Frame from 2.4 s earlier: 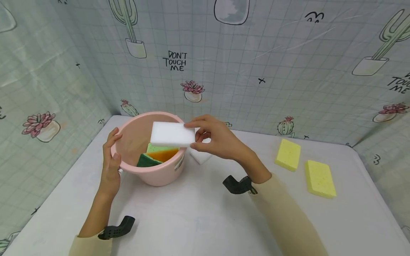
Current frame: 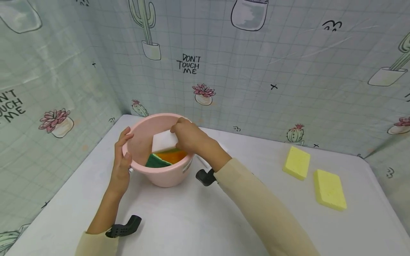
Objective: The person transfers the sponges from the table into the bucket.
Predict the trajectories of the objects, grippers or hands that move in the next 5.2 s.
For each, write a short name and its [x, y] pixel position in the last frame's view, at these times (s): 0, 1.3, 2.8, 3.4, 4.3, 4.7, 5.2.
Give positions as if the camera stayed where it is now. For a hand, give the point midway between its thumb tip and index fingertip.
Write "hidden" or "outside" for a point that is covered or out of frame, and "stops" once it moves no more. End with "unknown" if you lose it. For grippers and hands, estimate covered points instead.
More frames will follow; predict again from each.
white rectangular sponge: [213, 157] [213, 157] [213, 154] [211, 159] [210, 161] [213, 153] [221, 140]
right hand: [172, 140] [196, 134] [219, 155] [218, 156] [220, 163] [223, 158] [231, 147]

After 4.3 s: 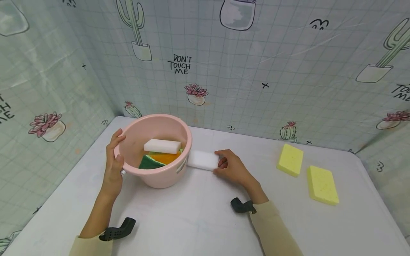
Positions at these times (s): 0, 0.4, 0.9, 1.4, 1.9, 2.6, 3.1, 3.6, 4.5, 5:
white rectangular sponge: [204, 161] [207, 153] [213, 139] [203, 128] [172, 130] [163, 135] [161, 137] [159, 142] [155, 143] [153, 146]
right hand: [213, 162] [217, 157] [223, 146] [215, 136] [186, 134] [174, 135] [171, 137] [168, 142] [164, 142] [163, 148]

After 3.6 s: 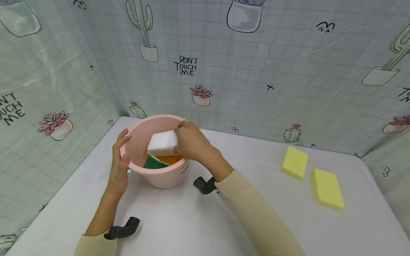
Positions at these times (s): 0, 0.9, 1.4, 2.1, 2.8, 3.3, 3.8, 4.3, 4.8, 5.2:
right hand: [173, 142] [170, 142] [168, 148] [179, 137] [225, 148] [259, 161] [295, 180] [322, 187] [332, 192] [332, 193]

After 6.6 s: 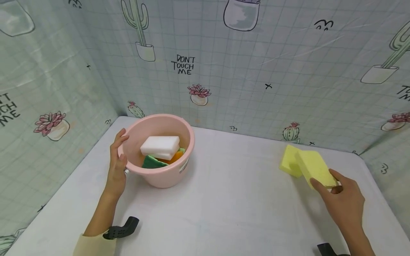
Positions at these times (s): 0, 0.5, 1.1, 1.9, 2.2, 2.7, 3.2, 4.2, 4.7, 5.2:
yellow rectangular sponge: [316, 169] [304, 159] [282, 148] [255, 136] [244, 133] [217, 127] [190, 128] [158, 134] [160, 137] [160, 138]
right hand: [323, 177] [310, 166] [288, 154] [262, 142] [251, 140] [223, 133] [197, 133] [165, 136] [165, 137] [167, 140]

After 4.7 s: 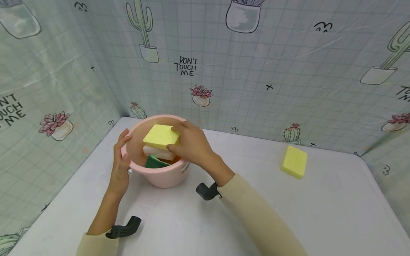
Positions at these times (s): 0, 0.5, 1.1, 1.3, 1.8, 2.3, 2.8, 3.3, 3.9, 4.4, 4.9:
yellow rectangular sponge: [294, 162] [294, 162] [294, 162] [294, 162] [294, 162] [294, 162] [294, 162] [294, 162] [303, 161] [301, 161] [297, 164]
right hand: [168, 137] [170, 140] [176, 145] [175, 144] [179, 142] [219, 148] [262, 156] [293, 155] [309, 162] [303, 161] [296, 164]

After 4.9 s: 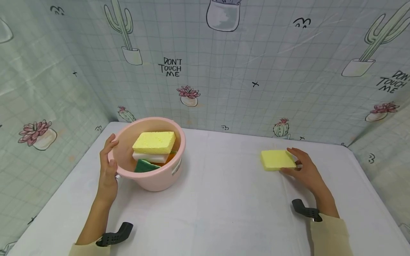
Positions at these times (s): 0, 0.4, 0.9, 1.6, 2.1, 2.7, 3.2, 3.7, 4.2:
yellow rectangular sponge: [279, 160] [274, 161] [272, 162] [260, 154] [243, 140] [219, 132] [191, 129] [161, 131] [148, 135]
right hand: [285, 159] [282, 164] [281, 166] [270, 157] [254, 143] [232, 134] [204, 131] [174, 130] [160, 134]

